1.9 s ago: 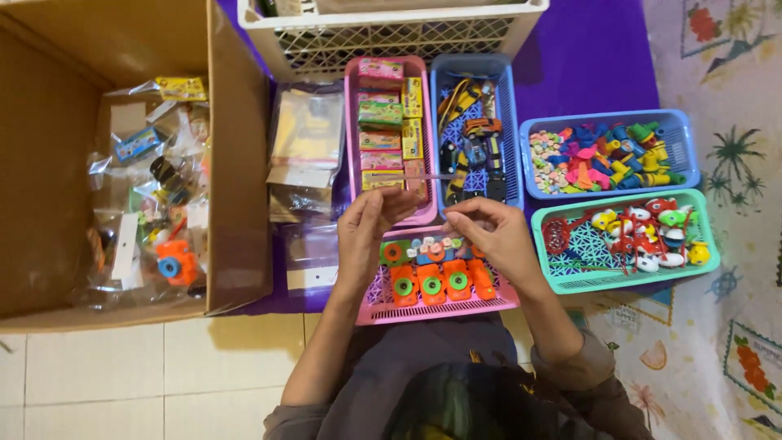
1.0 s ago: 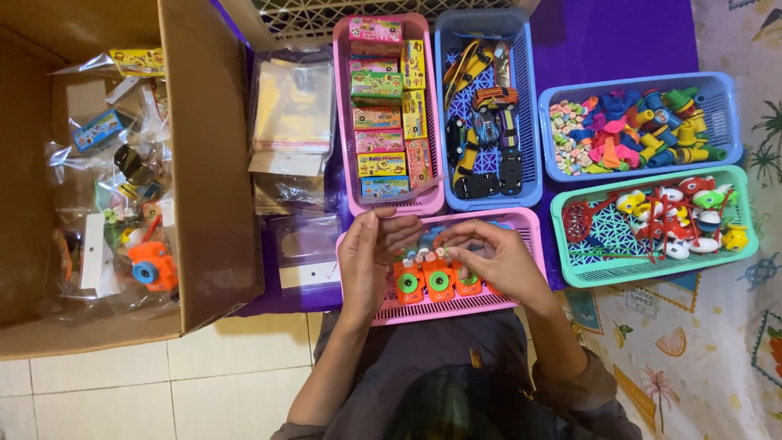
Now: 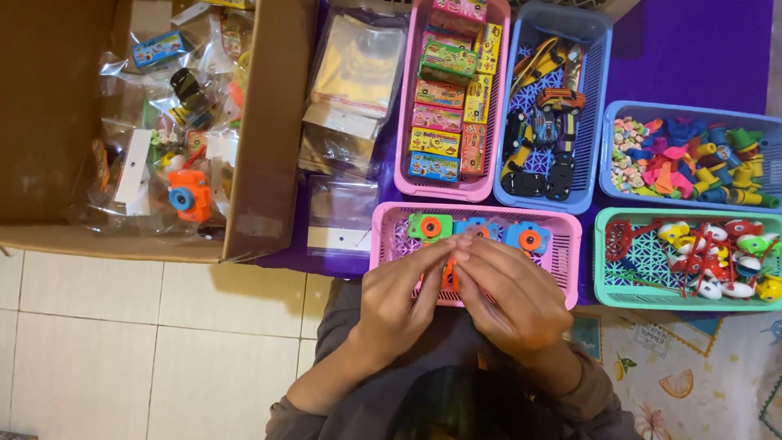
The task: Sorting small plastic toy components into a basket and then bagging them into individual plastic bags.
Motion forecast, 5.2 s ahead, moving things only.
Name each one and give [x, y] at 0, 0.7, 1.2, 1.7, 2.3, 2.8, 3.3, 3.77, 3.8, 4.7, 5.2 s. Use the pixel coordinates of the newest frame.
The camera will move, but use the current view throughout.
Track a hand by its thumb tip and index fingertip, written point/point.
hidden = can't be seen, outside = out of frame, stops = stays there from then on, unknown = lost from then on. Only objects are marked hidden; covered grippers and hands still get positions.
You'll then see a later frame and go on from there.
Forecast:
clear bag of small colorful erasers: [455, 248] [424, 247] [408, 245] [371, 241] [334, 243] [324, 261] [313, 267] [322, 265] [322, 265] [346, 266] [341, 272]
left hand: [440, 259]/[447, 243] [407, 257]/[430, 246] [389, 250]/[409, 235] [338, 230]/[350, 216] [303, 225]/[314, 213] [286, 247]/[300, 236] [280, 251]/[289, 238] [289, 249]/[302, 236] [289, 249]/[302, 236] [320, 254]/[332, 238] [284, 264]/[298, 248]
right hand: [458, 260]/[458, 255] [429, 248]/[425, 254] [419, 225]/[413, 231] [474, 172]/[467, 174] [479, 176]/[474, 173] [439, 210]/[437, 210] [436, 213]/[435, 214] [429, 221]/[427, 219] [427, 223]/[425, 220] [416, 222]/[405, 214] [405, 244]/[385, 236]

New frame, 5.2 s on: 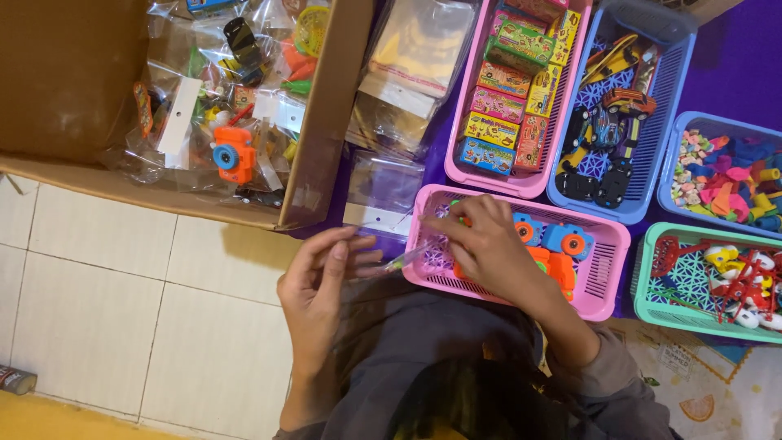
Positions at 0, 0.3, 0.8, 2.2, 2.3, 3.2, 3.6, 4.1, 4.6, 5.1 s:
clear bag of small colorful erasers: [397, 260] [390, 257] [407, 246] [434, 257] [437, 255] [439, 238] [439, 236] [433, 230] [421, 237] [391, 246]
left hand: [340, 245]/[355, 230] [329, 243]/[342, 229] [358, 235]/[369, 219] [406, 230]/[417, 218] [414, 227]/[425, 215] [403, 217]/[412, 191] [403, 217]/[408, 187] [400, 218]/[403, 187] [373, 220]/[373, 190] [352, 227]/[348, 195]
right hand: [451, 237]/[431, 227] [456, 247]/[434, 238] [459, 242]/[443, 231] [450, 257]/[433, 220] [448, 261]/[435, 220] [443, 260]/[463, 206] [450, 259]/[468, 213] [479, 232]/[480, 193] [473, 230]/[463, 216] [467, 227]/[461, 213]

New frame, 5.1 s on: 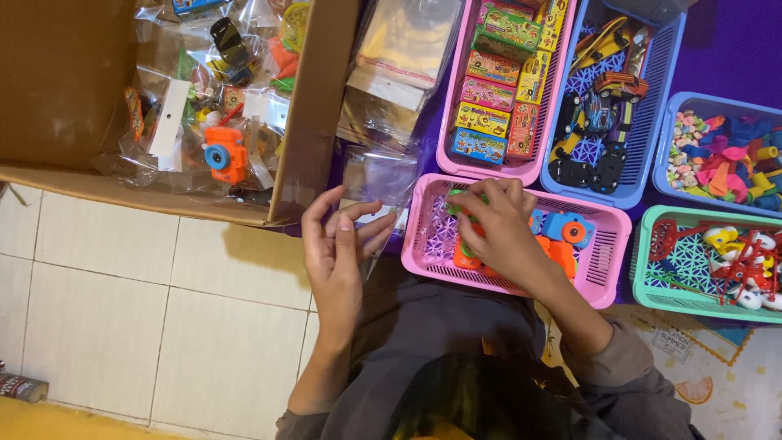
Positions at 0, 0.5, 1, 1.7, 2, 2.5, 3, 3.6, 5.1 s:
clear bag of small colorful erasers: [381, 238] [426, 210] [425, 214] [406, 233] [383, 244] [426, 250] [444, 254] [450, 253] [451, 261]
left hand: [341, 220]/[336, 189] [387, 202]/[391, 172] [380, 203]/[384, 175] [354, 223]/[353, 196] [334, 234]/[333, 204] [373, 236]/[377, 207] [404, 228]/[412, 220] [410, 246]/[421, 242] [409, 249]/[415, 254]
right hand: [461, 218]/[453, 205] [463, 220]/[456, 207] [482, 208]/[468, 194] [456, 193]/[446, 177] [457, 198]/[447, 182] [485, 234]/[458, 201] [484, 227]/[475, 214] [513, 237]/[498, 237] [510, 247]/[494, 266]

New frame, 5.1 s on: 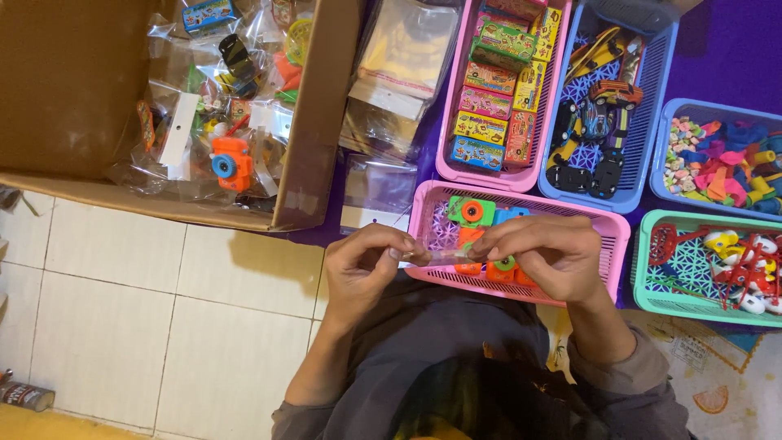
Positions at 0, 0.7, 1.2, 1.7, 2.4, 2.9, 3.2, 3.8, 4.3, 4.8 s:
clear bag of small colorful erasers: [446, 255] [445, 249] [440, 256] [443, 265] [433, 256] [403, 232] [371, 218] [293, 160] stops
left hand: [406, 244]/[412, 250] [412, 244]/[409, 238] [426, 259]/[428, 249] [430, 267]/[431, 271] [423, 279]/[418, 248] [355, 257]/[356, 239] [322, 265]/[324, 241] [246, 281]/[251, 258] [271, 270]/[276, 249] [335, 242]/[341, 224]
right hand: [505, 243]/[490, 260] [496, 240]/[485, 248] [446, 267]/[441, 243] [455, 266]/[451, 274] [459, 256]/[453, 260] [406, 261]/[394, 239] [355, 246]/[356, 245] [241, 192]/[236, 94] [296, 247]/[243, 175] [384, 209]/[356, 145]

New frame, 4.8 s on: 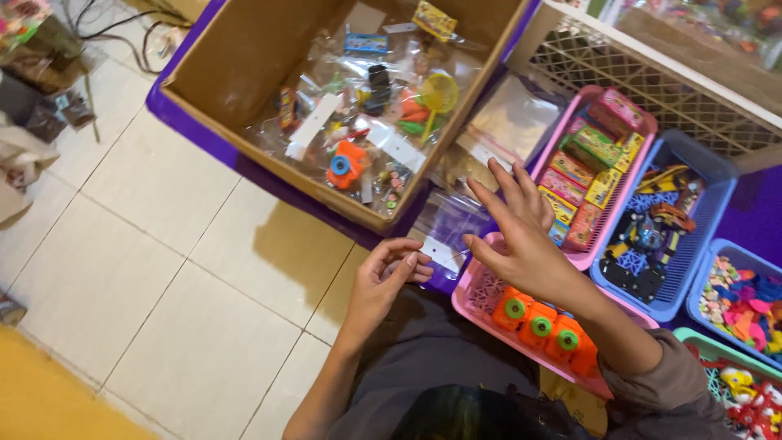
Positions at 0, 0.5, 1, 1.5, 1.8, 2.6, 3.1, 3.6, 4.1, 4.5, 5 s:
small clear plastic bag: [513, 120] [513, 120] [513, 120] [513, 120] [513, 120] [510, 118] [523, 128] [606, 242] [728, 328] [750, 353] outside
left hand: [412, 256]/[419, 243] [433, 250]/[440, 240] [430, 249]/[439, 240] [428, 248]/[438, 241] [425, 247]/[435, 240] [430, 256]/[440, 247] [428, 252]/[438, 244] [541, 255]/[540, 215] [678, 322]/[683, 315] [717, 335]/[721, 330] [744, 376]/[756, 350]
right hand: [467, 243]/[465, 184] [502, 214]/[498, 188] [495, 177]/[492, 159] [494, 168]/[490, 160] [493, 159]/[494, 151] [495, 150]/[497, 147] [558, 145]/[553, 137] [624, 254]/[621, 241] [725, 360]/[761, 325] [759, 365]/[767, 355] outside

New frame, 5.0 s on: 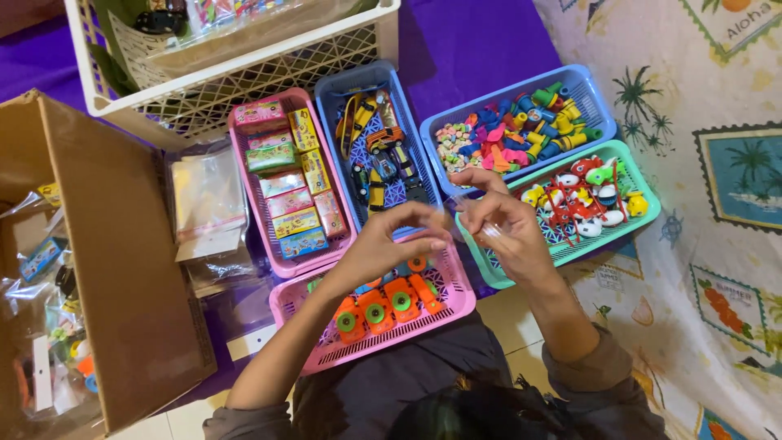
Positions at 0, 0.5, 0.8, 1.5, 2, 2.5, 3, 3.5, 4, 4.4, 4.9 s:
small clear plastic bag: [458, 226] [458, 226] [456, 224] [457, 215] [436, 215] [432, 220] [438, 224] [461, 227] [459, 220] [455, 219] [461, 223]
small orange balloon: hidden hidden hidden hidden [503, 144] [494, 156] [509, 156] [482, 195] [471, 204] [467, 204] [478, 214]
left hand: [451, 250]/[448, 218] [442, 219]/[444, 220] [449, 217]/[450, 214] [457, 224]/[457, 213] [439, 198]/[438, 195] [441, 198]/[439, 196] [448, 197]/[445, 196] [460, 208]/[464, 199] [460, 210]/[464, 201] [452, 202]/[454, 195] [455, 205]/[461, 198]
right hand: [465, 223]/[472, 231] [515, 215]/[501, 209] [477, 227]/[474, 204] [468, 231]/[467, 229] [529, 175]/[519, 167] [501, 163]/[507, 165] [511, 162]/[511, 160] [488, 205]/[487, 198] [479, 219]/[470, 216] [483, 219]/[467, 200] [486, 212]/[474, 212]

